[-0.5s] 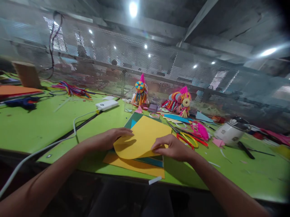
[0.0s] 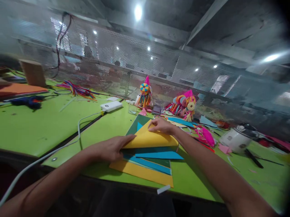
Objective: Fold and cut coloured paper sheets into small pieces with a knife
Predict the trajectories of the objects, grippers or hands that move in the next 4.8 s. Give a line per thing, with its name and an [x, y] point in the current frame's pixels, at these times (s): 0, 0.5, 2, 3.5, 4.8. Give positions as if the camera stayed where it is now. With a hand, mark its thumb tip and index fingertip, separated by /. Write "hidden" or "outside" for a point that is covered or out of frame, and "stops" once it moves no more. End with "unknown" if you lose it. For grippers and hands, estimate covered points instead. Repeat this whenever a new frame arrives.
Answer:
yellow paper sheet: [149, 139] [146, 138] stops
left hand: [120, 153]/[136, 139] [134, 152]/[136, 141] [132, 160]/[134, 147] [153, 169]/[150, 154] [153, 173]/[149, 158]
right hand: [148, 131]/[148, 130] [143, 128]/[138, 124] [141, 125]/[138, 121] [151, 128]/[154, 131] [155, 132]/[155, 133]

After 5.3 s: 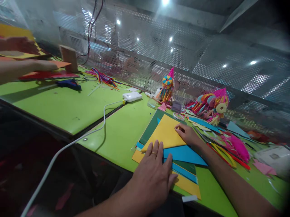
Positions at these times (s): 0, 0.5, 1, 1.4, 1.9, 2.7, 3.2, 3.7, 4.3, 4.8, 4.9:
yellow paper sheet: [165, 134] [166, 134] [166, 134] [166, 134] [166, 134] [166, 135] [167, 135] [166, 134] [169, 131] [172, 132] [174, 129]
left hand: [177, 176]/[171, 155] [176, 175]/[171, 157] [175, 176]/[172, 159] [175, 176]/[172, 160] [174, 174]/[172, 161] [185, 199]/[176, 161] [185, 201]/[178, 164] [185, 185]/[176, 156] [166, 135]/[164, 136] stops
right hand: [175, 129]/[175, 130] [175, 129]/[175, 130] [176, 129]/[176, 129] [176, 128]/[173, 127] [176, 128]/[173, 128] [176, 129]/[174, 128] [176, 129]/[174, 128] [176, 128]/[173, 127] [176, 128]/[173, 126] [177, 132]/[174, 132] [173, 145]/[170, 142]

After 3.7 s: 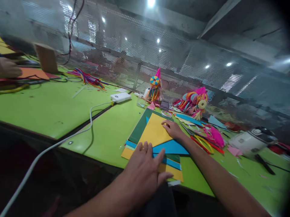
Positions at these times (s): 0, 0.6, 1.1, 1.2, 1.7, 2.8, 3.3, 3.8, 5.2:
yellow paper sheet: [154, 131] [157, 129] [160, 129] [161, 126] [164, 127] [165, 127] [163, 128] [156, 122] [156, 123]
left hand: [170, 173]/[163, 150] [154, 132]/[152, 133] [155, 132]/[153, 132] [154, 133]/[153, 132] [154, 133]/[153, 133] [160, 142]/[157, 134] [161, 143]/[157, 134] [149, 135]/[151, 133] [148, 136]/[150, 139]
right hand: [163, 126]/[161, 125] [163, 125]/[161, 124] [164, 129]/[162, 129] [160, 141]/[158, 139] [161, 154]/[160, 142] [170, 141]/[169, 143] [180, 128]/[182, 125] [171, 124]/[173, 117] [178, 129]/[176, 128]

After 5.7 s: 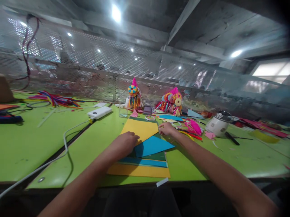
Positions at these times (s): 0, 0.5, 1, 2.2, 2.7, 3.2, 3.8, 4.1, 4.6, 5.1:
yellow paper sheet: [140, 130] [138, 129] [145, 126] [145, 128] [146, 126] [145, 127] [146, 120] [149, 120] [145, 114] [143, 135]
left hand: [136, 142]/[138, 143] [136, 140]/[138, 141] [140, 137]/[142, 139] [138, 139]/[142, 139] [137, 139]/[142, 140] [140, 139]/[142, 141] [137, 120]/[136, 121] [139, 118]/[140, 117] [139, 110]/[138, 108] [131, 128]/[130, 134]
right hand: [159, 130]/[157, 130] [152, 125]/[153, 122] [160, 121]/[162, 116] [138, 159]/[134, 154] [139, 155]/[134, 150] [159, 122]/[161, 119] [163, 112]/[164, 105] [167, 111]/[168, 103] [163, 113]/[164, 112] [163, 135]/[162, 136]

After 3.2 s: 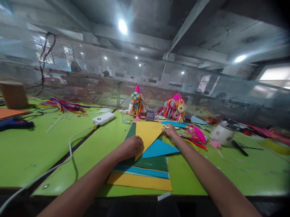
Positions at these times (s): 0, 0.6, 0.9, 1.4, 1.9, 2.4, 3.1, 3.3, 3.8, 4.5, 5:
yellow paper sheet: [147, 133] [149, 127] [152, 127] [147, 121] [145, 142] [143, 148] [144, 140] stops
left hand: [143, 147]/[144, 148] [140, 127]/[138, 127] [142, 125]/[142, 123] [142, 117]/[140, 115] [133, 136]/[132, 141] [127, 149]/[130, 150] [129, 142]/[123, 145] stops
right hand: [162, 129]/[163, 125] [165, 119]/[166, 113] [169, 118]/[171, 111] [166, 120]/[166, 119] [165, 143]/[165, 144] [165, 155]/[161, 155] [162, 144]/[167, 148] stops

